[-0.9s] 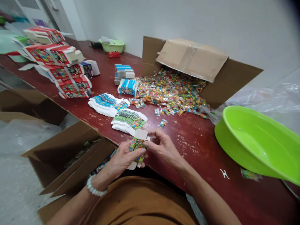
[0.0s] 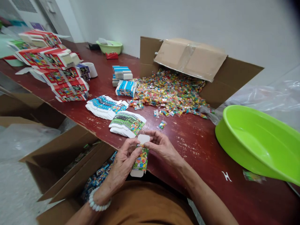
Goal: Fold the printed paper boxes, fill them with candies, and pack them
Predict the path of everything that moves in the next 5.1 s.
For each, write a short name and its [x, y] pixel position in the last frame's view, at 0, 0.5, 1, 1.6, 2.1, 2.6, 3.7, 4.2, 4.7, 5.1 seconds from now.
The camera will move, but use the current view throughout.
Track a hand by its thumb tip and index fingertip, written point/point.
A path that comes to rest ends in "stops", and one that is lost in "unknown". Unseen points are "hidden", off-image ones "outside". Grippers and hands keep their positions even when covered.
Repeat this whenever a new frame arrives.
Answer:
green printed paper box: [141, 157] [136, 157] [136, 157] [139, 169] [112, 175] [124, 164] [124, 167] [124, 166] [66, 135] hidden
small candy packet: [162, 125] [162, 125] [162, 125] [160, 126] [151, 135] [124, 156] hidden hidden hidden hidden
left hand: [143, 149]/[139, 144] [135, 139]/[145, 148] [135, 141]/[145, 153] [141, 159]/[143, 153] [116, 184]/[119, 175] [130, 169]/[132, 153] [124, 141]/[134, 139] [124, 141]/[137, 140] [92, 129]/[98, 123] [107, 136]/[101, 127]

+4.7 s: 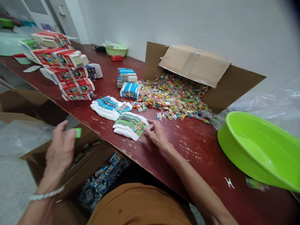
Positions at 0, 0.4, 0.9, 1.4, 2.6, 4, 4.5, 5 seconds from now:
green printed paper box: [139, 128] [138, 129] [136, 152] [136, 157] [139, 146] [137, 159] [138, 155] [144, 165]
left hand: [100, 128]/[105, 122] [112, 136]/[107, 126] [135, 149]/[147, 154] [146, 160]/[148, 162] [147, 148]/[133, 133] [139, 139]/[145, 140] [137, 136]/[147, 140] [146, 157]/[144, 150]
right hand: [143, 129]/[145, 122] [144, 125]/[150, 123] [143, 140]/[146, 133] [145, 153]/[146, 157] [143, 143]/[147, 130] [144, 144]/[144, 147] [144, 140]/[146, 142] [156, 121]/[153, 118]

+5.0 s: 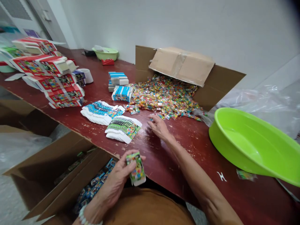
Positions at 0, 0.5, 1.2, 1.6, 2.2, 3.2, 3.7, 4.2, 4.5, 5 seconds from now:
green printed paper box: [136, 168] [112, 179] [129, 162] [128, 162] [127, 162] hidden hidden hidden hidden hidden
green printed paper box: hidden hidden hidden hidden hidden [132, 132] [128, 153] [130, 161] [132, 157] [133, 148]
left hand: [138, 161]/[137, 153] [115, 182]/[119, 174] [130, 151]/[135, 148] [131, 149]/[135, 150] [124, 141]/[136, 141] unknown
right hand: [148, 123]/[146, 120] [152, 122]/[149, 121] [135, 142]/[136, 137] [130, 151]/[131, 149] [128, 149]/[131, 151] [136, 128]/[142, 125] [135, 139]/[137, 132] [136, 164]/[137, 153] [135, 161]/[134, 143] [137, 143]/[137, 141]

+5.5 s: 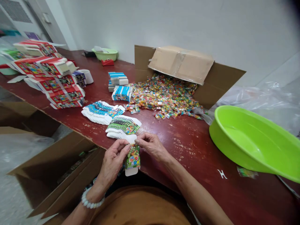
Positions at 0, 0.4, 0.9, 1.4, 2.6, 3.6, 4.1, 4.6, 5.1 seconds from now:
green printed paper box: [133, 157] [131, 156] [130, 154] [132, 155] [135, 161] [132, 159] [130, 161] [128, 160] [65, 142]
left hand: [133, 145]/[129, 145] [131, 143]/[131, 142] [126, 137]/[137, 151] [133, 138]/[138, 137] [140, 164]/[137, 151] [135, 146]/[141, 149] [127, 140]/[139, 140] [130, 142]/[138, 143] [59, 134]/[58, 129]
right hand: [135, 140]/[138, 143] [134, 142]/[134, 142] [132, 143]/[134, 140] [135, 145]/[135, 146] [140, 140]/[142, 140] [137, 147]/[135, 140] [134, 151]/[131, 154] [130, 153]/[131, 154] [134, 128]/[140, 119]

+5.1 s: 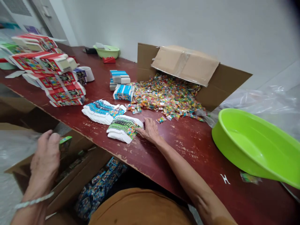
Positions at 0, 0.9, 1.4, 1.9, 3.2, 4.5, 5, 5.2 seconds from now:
green printed paper box: [133, 131] [136, 130] [133, 151] [135, 154] [137, 146] [135, 156] [133, 158] [141, 166]
left hand: [59, 134]/[58, 128] [128, 137]/[123, 125] [135, 144]/[140, 153] [138, 147]/[143, 156] [140, 149]/[129, 134] [132, 138]/[143, 151] [135, 139]/[142, 141] [144, 161]/[144, 158]
right hand: [136, 129]/[142, 120] [144, 123]/[146, 125] [134, 148]/[137, 141] [141, 148]/[139, 141] [142, 141]/[142, 133] [137, 143]/[138, 143] [139, 145]/[136, 146] [157, 121]/[154, 118]

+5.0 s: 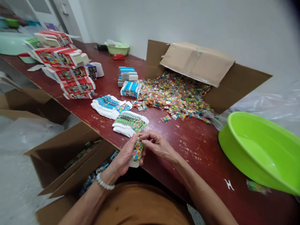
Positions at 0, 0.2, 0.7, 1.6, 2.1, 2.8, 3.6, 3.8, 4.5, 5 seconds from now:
green printed paper box: [137, 151] [143, 159] [116, 180] [131, 159] [131, 163] [94, 135] hidden hidden hidden hidden
green printed paper box: hidden hidden hidden hidden hidden [139, 126] [134, 149] [133, 150] [133, 152] [136, 148]
small candy packet: [166, 118] [164, 122] [161, 129] hidden hidden hidden hidden hidden hidden hidden
left hand: [139, 133]/[146, 137] [147, 156]/[147, 152] [115, 183]/[121, 174] [134, 146]/[139, 150] [130, 140]/[143, 143] [89, 129]/[91, 126] [131, 140]/[143, 149] [136, 152]/[144, 159] [146, 152]/[143, 155] [138, 146]/[131, 135]
right hand: [143, 140]/[140, 141] [162, 119]/[160, 115] [161, 126]/[160, 126] [134, 151]/[135, 140] [134, 151]/[135, 151] [140, 130]/[142, 123] [141, 133]/[143, 129] [136, 148]/[138, 141] [140, 145]/[142, 140] [141, 142]/[142, 135]

